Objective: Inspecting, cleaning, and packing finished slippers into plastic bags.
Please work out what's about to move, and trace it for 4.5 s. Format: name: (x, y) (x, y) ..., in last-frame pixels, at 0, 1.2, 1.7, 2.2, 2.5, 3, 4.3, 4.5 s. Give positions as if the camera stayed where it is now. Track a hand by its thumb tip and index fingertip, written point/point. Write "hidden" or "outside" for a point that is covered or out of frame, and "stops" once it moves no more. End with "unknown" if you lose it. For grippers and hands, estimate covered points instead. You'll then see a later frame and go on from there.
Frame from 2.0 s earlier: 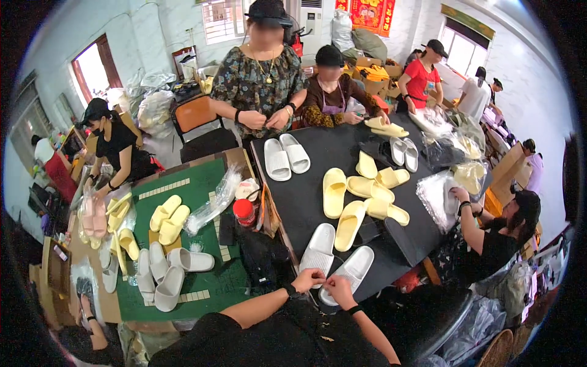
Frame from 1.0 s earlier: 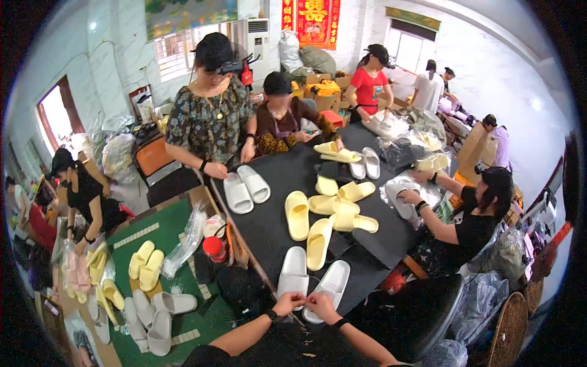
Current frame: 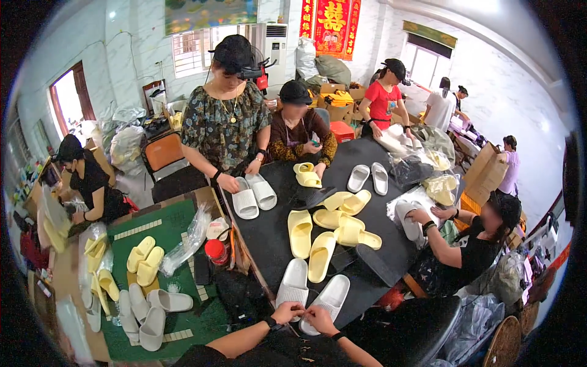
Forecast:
left hand: (303, 312)/(304, 311) (302, 314)/(302, 314) (308, 310)/(307, 310) (305, 313)/(304, 312) (302, 312)/(302, 312) (302, 312)/(302, 312) (312, 283)/(312, 279) (315, 307)/(319, 294)
right hand: (306, 315)/(308, 314) (306, 315)/(307, 314) (313, 314)/(311, 315) (308, 316)/(309, 314) (307, 316)/(307, 314) (307, 316)/(306, 314) (342, 305)/(338, 312) (402, 307)/(395, 309)

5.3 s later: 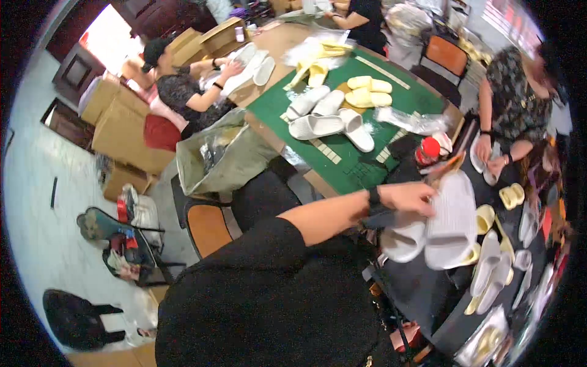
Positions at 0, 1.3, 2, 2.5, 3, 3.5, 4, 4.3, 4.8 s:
light grey ribbed slipper: (405, 235) (315, 84) stops
light grey ribbed slipper: (451, 218) (299, 103) stops
light grey ribbed slipper: (485, 263) (485, 263) (485, 263) (485, 263) (495, 249) (444, 239) (427, 243) (415, 245) (421, 248)
light grey ribbed slipper: (496, 283) (496, 283) (496, 283) (496, 283) (498, 272) (441, 285) (405, 286) (413, 285) (424, 273)
left hand: (428, 215)/(424, 207) (359, 178)/(363, 176) (338, 189)/(341, 184) (370, 196)/(374, 190) (343, 197)/(347, 192) (400, 218)/(405, 216) (414, 249)/(434, 240) (413, 247)/(416, 238) (425, 252)/(428, 249)
right hand: (421, 325)/(419, 320) (454, 294)/(451, 286) (493, 253)/(493, 249) (486, 243)/(489, 238) (496, 257)/(492, 251) (446, 303)/(435, 305) (408, 296)/(400, 301) (417, 293)/(410, 298) (430, 281)/(424, 285)

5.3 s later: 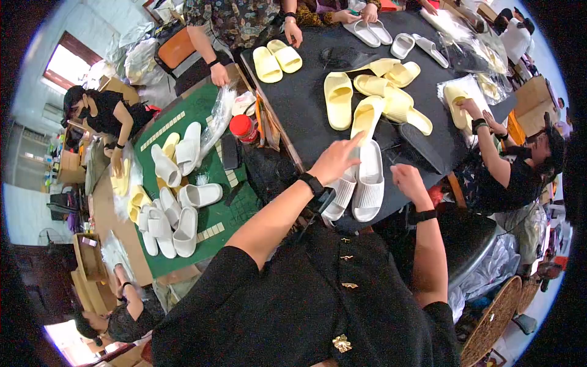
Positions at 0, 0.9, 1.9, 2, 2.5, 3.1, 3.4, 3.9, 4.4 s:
left hand: (361, 166)/(364, 142) (337, 159)/(338, 160) (311, 197)/(312, 192) (310, 197)/(312, 193) (314, 199)/(315, 196) (335, 210)/(334, 207) (337, 215)/(335, 211) (354, 221)/(357, 219) (363, 219)/(376, 212)
right hand: (395, 166)/(398, 179) (389, 137)/(387, 139) (390, 145)/(389, 148) (386, 151)/(386, 153) (372, 165)/(372, 164) (369, 171)/(368, 170) (371, 175)/(370, 174) (368, 182)/(368, 182) (367, 184)/(366, 184)

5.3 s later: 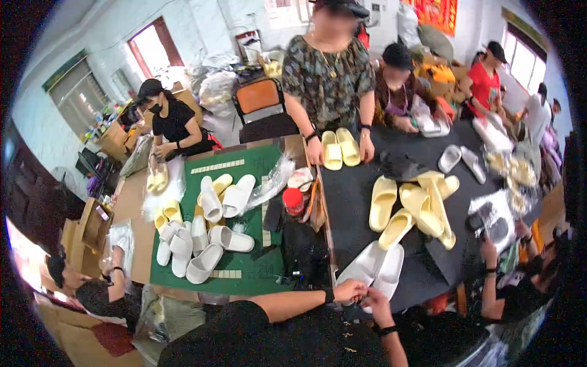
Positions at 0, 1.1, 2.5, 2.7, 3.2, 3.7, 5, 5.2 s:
left hand: (367, 292)/(365, 295) (360, 282)/(361, 282) (355, 281)/(355, 285) (355, 282)/(356, 285) (357, 282)/(357, 283) (353, 283)/(353, 284) stops
right hand: (369, 300)/(367, 291) (365, 289)/(366, 290) (358, 289)/(360, 290) stops

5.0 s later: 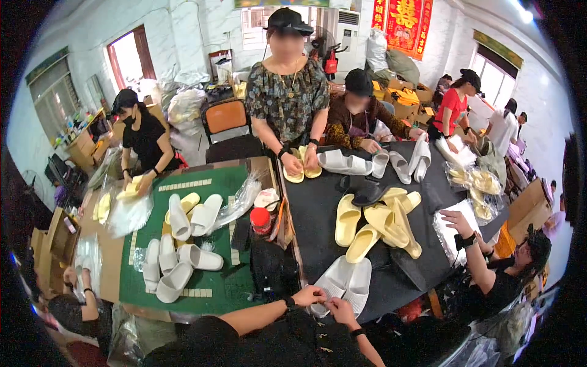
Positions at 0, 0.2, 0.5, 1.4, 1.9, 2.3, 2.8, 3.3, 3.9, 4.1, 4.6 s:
left hand: (326, 299)/(325, 299) (324, 299)/(323, 299) (321, 295)/(320, 296) (309, 291)/(309, 289) (316, 300)/(315, 303) (320, 299)/(319, 301) (324, 296)/(323, 298) (325, 298)/(325, 300) (322, 296)/(320, 299) stops

